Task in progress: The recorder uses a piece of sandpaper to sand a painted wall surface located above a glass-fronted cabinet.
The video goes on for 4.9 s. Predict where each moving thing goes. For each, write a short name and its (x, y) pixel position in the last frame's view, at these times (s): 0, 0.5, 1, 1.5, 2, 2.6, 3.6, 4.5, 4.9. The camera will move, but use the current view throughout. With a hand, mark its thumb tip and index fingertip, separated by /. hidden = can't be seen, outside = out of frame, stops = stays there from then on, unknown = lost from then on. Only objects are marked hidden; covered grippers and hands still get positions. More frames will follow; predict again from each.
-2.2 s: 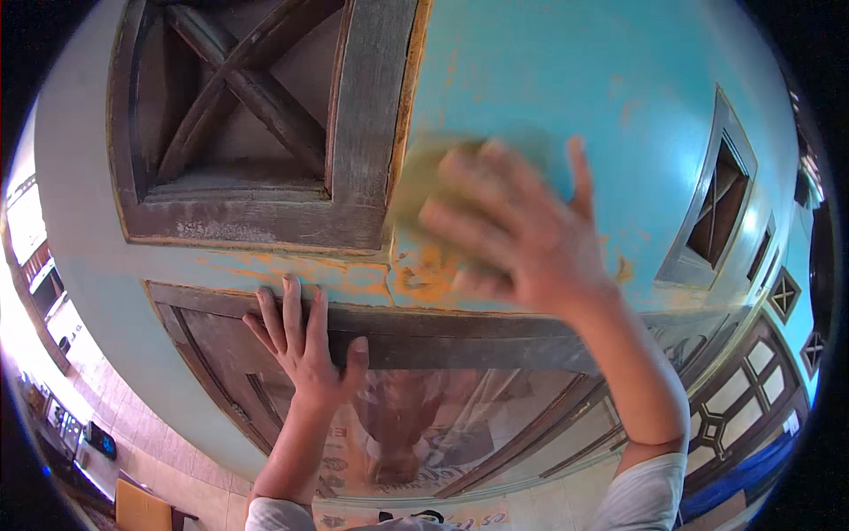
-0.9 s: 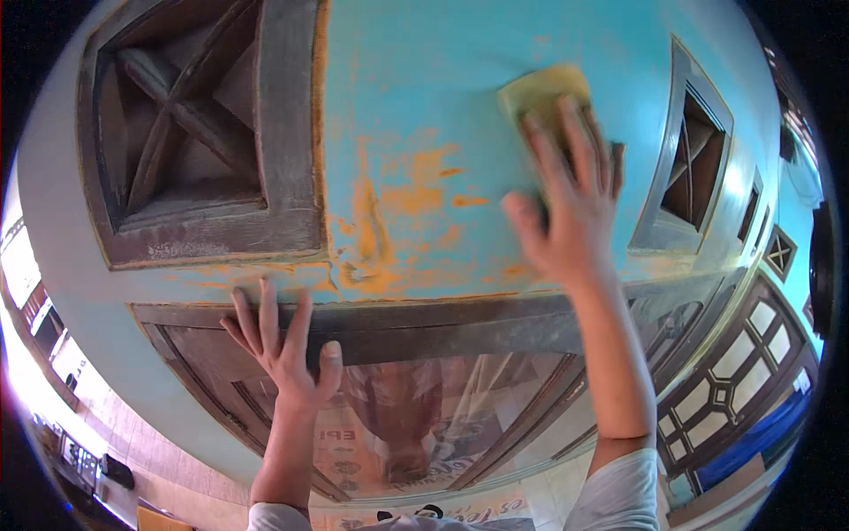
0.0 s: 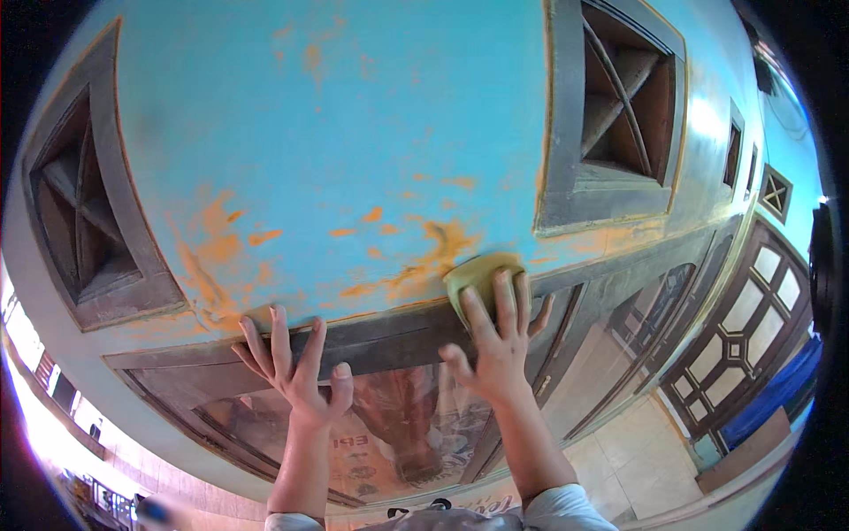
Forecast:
olive-yellow sandpaper sheet: (486, 289) (579, 262) (568, 255) (596, 255) (538, 267) (507, 273) (475, 245) (332, 334) (350, 312)
left hand: (334, 362)/(314, 318) (354, 359)/(334, 319) (422, 330)/(403, 288) (464, 329)/(456, 289) (461, 331)/(454, 290) (346, 269)/(318, 200) (290, 341)/(253, 295) (255, 360)/(215, 323) unknown
right hand: (460, 328)/(485, 279) (520, 301)/(548, 255) (534, 297)/(561, 251) (550, 302)/(579, 253) (511, 312)/(535, 261) (493, 323)/(506, 273) (415, 320)/(435, 263) (334, 368)/(338, 312) (336, 359)/(346, 303)

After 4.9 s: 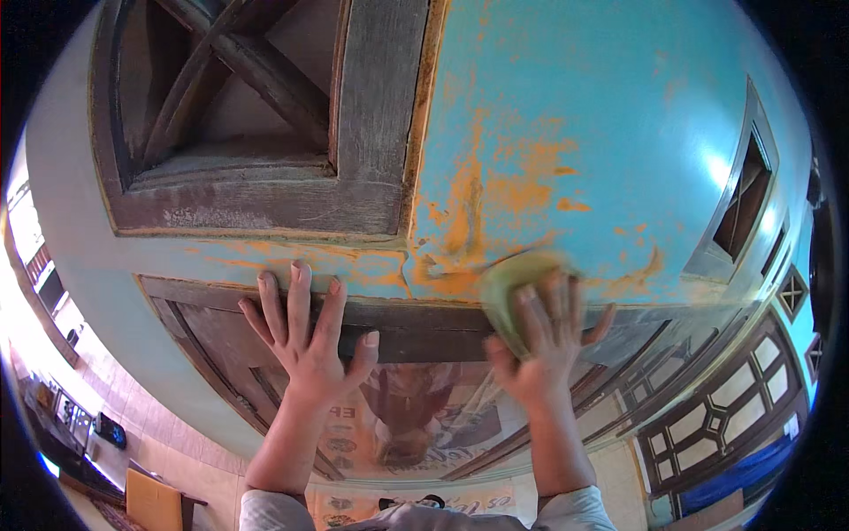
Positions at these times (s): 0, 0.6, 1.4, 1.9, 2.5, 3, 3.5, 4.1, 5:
olive-yellow sandpaper sheet: (524, 295) (507, 303) (635, 292) (649, 303) (669, 292) (683, 309) (687, 305) (672, 305) (681, 304)
right hand: (487, 339)/(525, 285) (476, 344)/(518, 292) (565, 327)/(603, 288) (610, 333)/(645, 298) (649, 319)/(659, 293) (660, 318)/(673, 290) (666, 315)/(681, 283) (642, 311)/(659, 282) (641, 307)/(669, 279)

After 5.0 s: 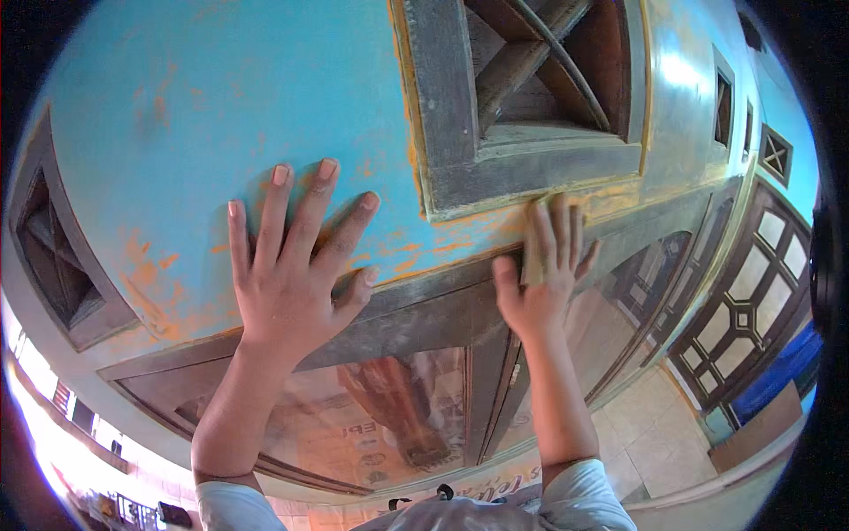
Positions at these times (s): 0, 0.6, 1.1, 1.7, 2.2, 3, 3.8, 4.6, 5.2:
olive-yellow sandpaper sheet: (549, 236) (415, 293) (302, 236) (259, 138) (226, 224) (230, 172) (279, 127) (316, 17) (387, 6)
right hand: (478, 265)/(512, 212) (377, 346)/(372, 281) (287, 280)/(266, 210) (244, 230)/(216, 147) (246, 284)/(197, 203) (250, 225)/(194, 173) (272, 173)/(243, 95) (288, 43)/outside (351, 107)/(322, 7)

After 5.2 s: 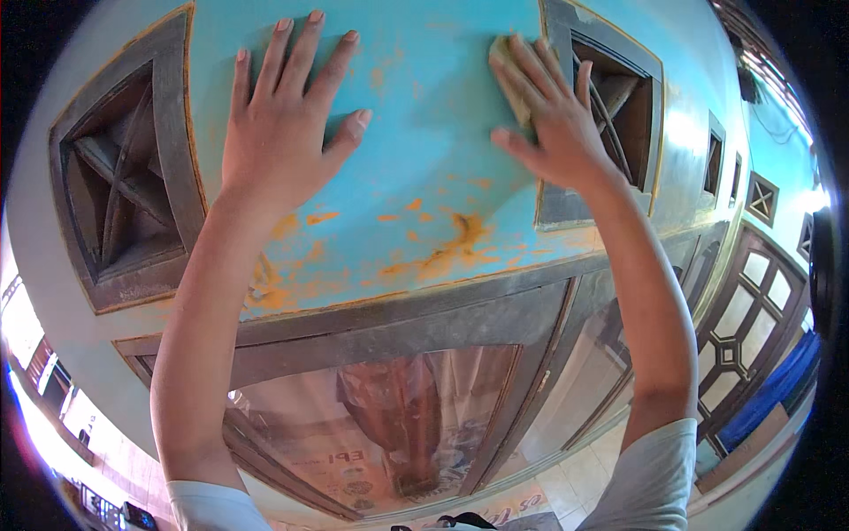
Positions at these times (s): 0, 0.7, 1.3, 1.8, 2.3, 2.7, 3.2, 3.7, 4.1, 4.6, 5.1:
olive-yellow sandpaper sheet: (525, 80) (469, 112) (414, 69) (334, 47) (258, 37) (262, 87) (344, 176) (281, 130) (311, 126) (351, 47) (457, 78)
right hand: (479, 140)/(481, 62) (448, 161)/(434, 91) (461, 117)/(444, 99) (483, 87)/(474, 62) (478, 77)/(475, 46) (471, 82)/(468, 41) (471, 92)/(469, 48) (473, 100)/(471, 54) (488, 140)/(485, 94) (534, 121)/(533, 78) (540, 121)/(542, 80)

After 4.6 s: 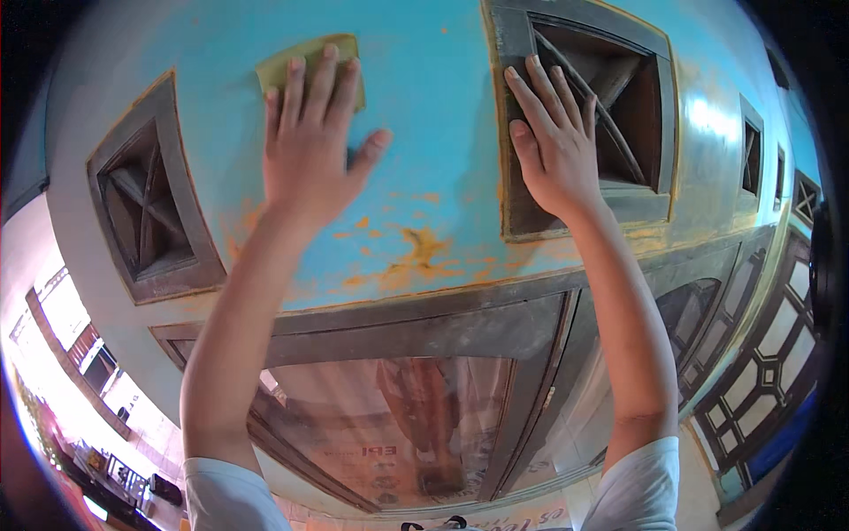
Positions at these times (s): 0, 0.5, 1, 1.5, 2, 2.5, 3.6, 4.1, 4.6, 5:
olive-yellow sandpaper sheet: (310, 80) (416, 89) (446, 130) (401, 30) outside outside outside (188, 28) hidden hidden
left hand: (392, 147)/(369, 76) (464, 151)/(449, 70) (483, 194)/(481, 111) (459, 118)/(450, 35) (437, 71)/outside (417, 36)/outside (416, 1)/outside outside (234, 1)/outside unknown
right hand: (514, 121)/(506, 73) (523, 120)/(517, 75) (517, 122)/(511, 76) (512, 126)/(510, 78) (510, 125)/(511, 76) (509, 126)/(514, 77) (519, 129)/(522, 82) (479, 62)/(479, 13) (406, 1)/outside (417, 8)/outside

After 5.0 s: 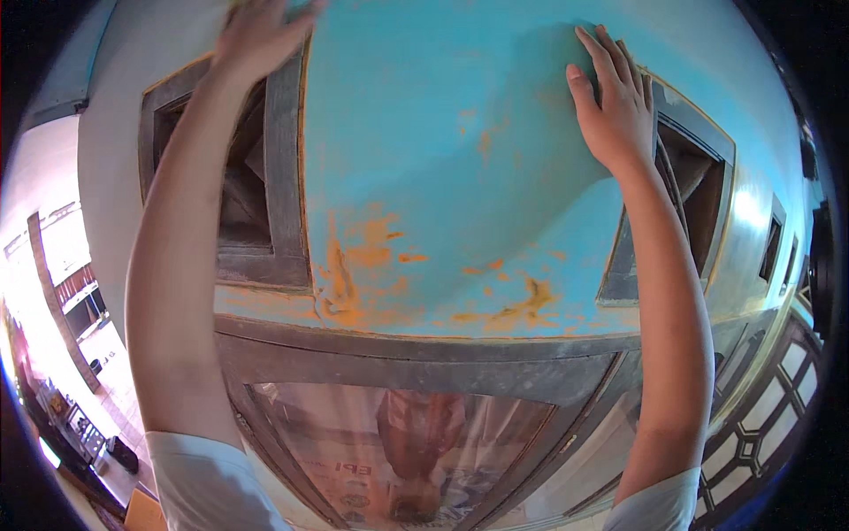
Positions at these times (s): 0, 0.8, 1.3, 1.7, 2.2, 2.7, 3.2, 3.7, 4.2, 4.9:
olive-yellow sandpaper sheet: hidden (404, 182) (384, 315) (283, 318) (240, 308) (252, 316) (272, 323) (292, 329) (292, 309) (306, 310)
right hand: (572, 68)/(582, 27) (585, 90)/(592, 49) (594, 122)/(604, 76) (500, 338)/(532, 293) (505, 348)/(538, 308) (505, 353)/(539, 313) (506, 354)/(542, 316) unknown

